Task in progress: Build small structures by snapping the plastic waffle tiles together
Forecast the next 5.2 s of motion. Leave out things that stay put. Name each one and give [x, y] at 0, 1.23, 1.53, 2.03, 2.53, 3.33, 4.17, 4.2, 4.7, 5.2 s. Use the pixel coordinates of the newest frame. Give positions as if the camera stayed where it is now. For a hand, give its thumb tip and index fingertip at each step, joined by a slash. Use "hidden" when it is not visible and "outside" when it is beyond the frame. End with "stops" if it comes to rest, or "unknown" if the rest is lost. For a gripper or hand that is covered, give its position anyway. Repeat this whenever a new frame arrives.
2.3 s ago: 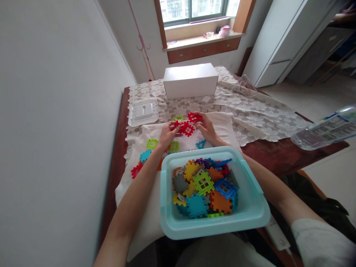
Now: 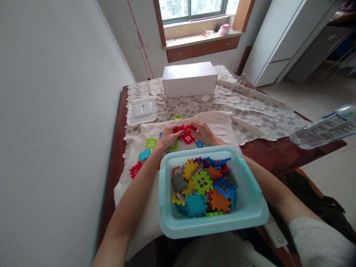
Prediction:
red window waffle tile: [188, 137] [189, 136] [189, 131] [190, 132] [190, 132] [190, 133] [192, 134] [192, 133] [192, 129] [192, 129]
red waffle tile: [191, 128] [190, 127] [192, 123] [191, 124] [191, 123] [190, 124] [190, 125] [190, 125] [193, 120] [193, 121]
left hand: [186, 131]/[185, 129] [186, 129]/[181, 126] [183, 132]/[179, 125] [187, 131]/[185, 124] unknown
right hand: [188, 128]/[191, 132] [187, 128]/[188, 131] [190, 126]/[188, 125] [190, 125]/[188, 127] [189, 125]/[190, 127] [188, 125]/[188, 127] [188, 126]/[189, 129] [188, 126]/[189, 129] [190, 121]/[191, 122] [190, 122]/[192, 121]

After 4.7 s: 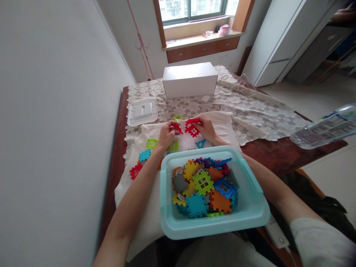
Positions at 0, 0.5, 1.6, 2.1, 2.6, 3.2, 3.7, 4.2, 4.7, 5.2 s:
red window waffle tile: [176, 128] [178, 128] [182, 129] hidden hidden hidden [187, 137] [183, 132] stops
red window waffle tile: [192, 130] [193, 130] [191, 133] [191, 128] [190, 134] [191, 132] [192, 125] [198, 122] [192, 122] [190, 128]
red waffle tile: [194, 121] [193, 121] hidden [195, 116] [192, 115] [191, 118] [197, 113] [198, 113] [201, 116] [203, 120]
left hand: [178, 130]/[178, 126] [182, 130]/[181, 127] [189, 132]/[183, 126] [187, 135]/[185, 124] [184, 136]/[185, 129] [189, 137]/[189, 133] [185, 134]/[186, 134] [180, 131]/[182, 131] [181, 131]/[186, 128] [186, 135]/[188, 134]
right hand: [190, 122]/[192, 123] [191, 122]/[192, 121] [186, 130]/[182, 124] [197, 119]/[194, 110] [189, 126]/[186, 119] [190, 125]/[186, 122] [193, 123]/[192, 115] [196, 121]/[195, 119] [194, 127]/[189, 118] [190, 132]/[186, 127]

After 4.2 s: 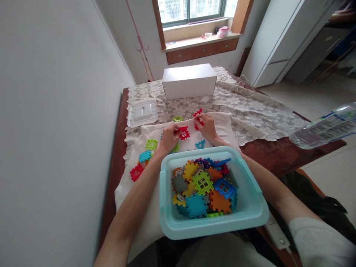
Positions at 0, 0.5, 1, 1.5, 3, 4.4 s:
red window waffle tile: [198, 123] [192, 122] [190, 129] stops
red waffle tile: [197, 113] [200, 117] [203, 121] stops
right hand: [196, 121]/[195, 120] [193, 127]/[188, 119] [190, 133]/[186, 128] [190, 128]/[188, 127] [191, 128]/[187, 129] [188, 133]/[185, 130]

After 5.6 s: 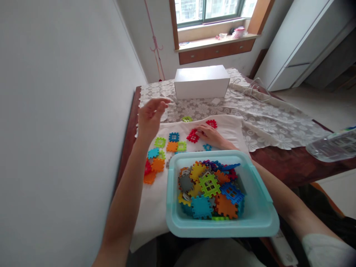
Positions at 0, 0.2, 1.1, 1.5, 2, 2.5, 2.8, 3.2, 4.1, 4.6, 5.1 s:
left hand: [168, 103]/[170, 103] [155, 110]/[158, 114] [227, 173]/[233, 166] [229, 170]/[234, 172] [216, 179]/[206, 188] unknown

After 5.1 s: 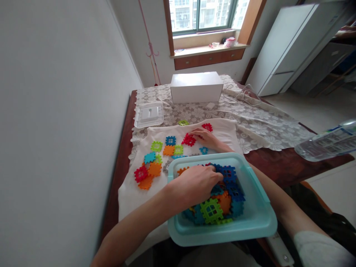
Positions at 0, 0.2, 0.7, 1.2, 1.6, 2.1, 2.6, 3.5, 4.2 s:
red window waffle tile: [189, 140] [189, 140] [189, 140] [189, 140] [189, 140] [189, 138] [189, 136] [175, 130] [172, 131]
red window waffle tile: hidden hidden hidden hidden [197, 131] [197, 131] [202, 130] stops
light blue triangle tile: [204, 151] [204, 151] [204, 151] [204, 151] [204, 151] [204, 151] [204, 151] [202, 144] [199, 133]
light blue triangle tile: hidden hidden hidden [197, 135] [192, 141] [192, 146] [187, 141] [179, 134] [177, 130]
left hand: [210, 183]/[217, 188] [208, 186]/[216, 190] [209, 189]/[216, 189] [194, 139]/[197, 134] [193, 145]/[195, 140] [189, 147]/[196, 141] [185, 142]/[191, 138] [178, 135]/[180, 128] [177, 132]/[176, 128]
right hand: [193, 136]/[187, 137] [193, 136]/[187, 136] [195, 136]/[188, 135] [193, 137]/[188, 136] [196, 132]/[191, 130] [198, 131]/[193, 130] [200, 128]/[198, 128] [198, 146]/[196, 144] [200, 133]/[198, 129]

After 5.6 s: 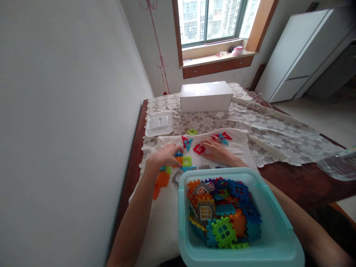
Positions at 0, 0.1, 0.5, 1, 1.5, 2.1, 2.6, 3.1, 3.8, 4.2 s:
solid turquoise square tile: [159, 167] [159, 167] [159, 167] [159, 167] [159, 167] [158, 164] [144, 171] [154, 194] [155, 195] [188, 141]
solid orange square tile: [179, 161] [179, 161] [179, 161] [179, 161] [179, 161] [179, 161] [180, 160] [193, 156] [205, 147] [209, 135]
solid orange square tile: [163, 179] [163, 179] [163, 179] [163, 179] [163, 179] [163, 179] [163, 179] [159, 201] [164, 186] [196, 151]
lime green window tile: [187, 161] [187, 161] [186, 159] [191, 146] [191, 146] [191, 146] [191, 146] [191, 146] [191, 146] hidden
left hand: [178, 166]/[183, 156] [181, 170]/[185, 154] [185, 162]/[187, 157] [177, 154]/[178, 149] [168, 166]/[168, 158] [163, 172]/[165, 162] [155, 175]/[152, 167] [161, 195]/[157, 190] [165, 188]/[158, 187] [199, 139]/[191, 137]
right hand: [201, 152]/[199, 150] [201, 154]/[198, 149] [199, 156]/[201, 150] [200, 152]/[199, 146] [198, 159]/[191, 153] [181, 170]/[173, 168] [184, 165]/[178, 157] [197, 162]/[193, 153] [203, 151]/[202, 144] [206, 138]/[205, 133]

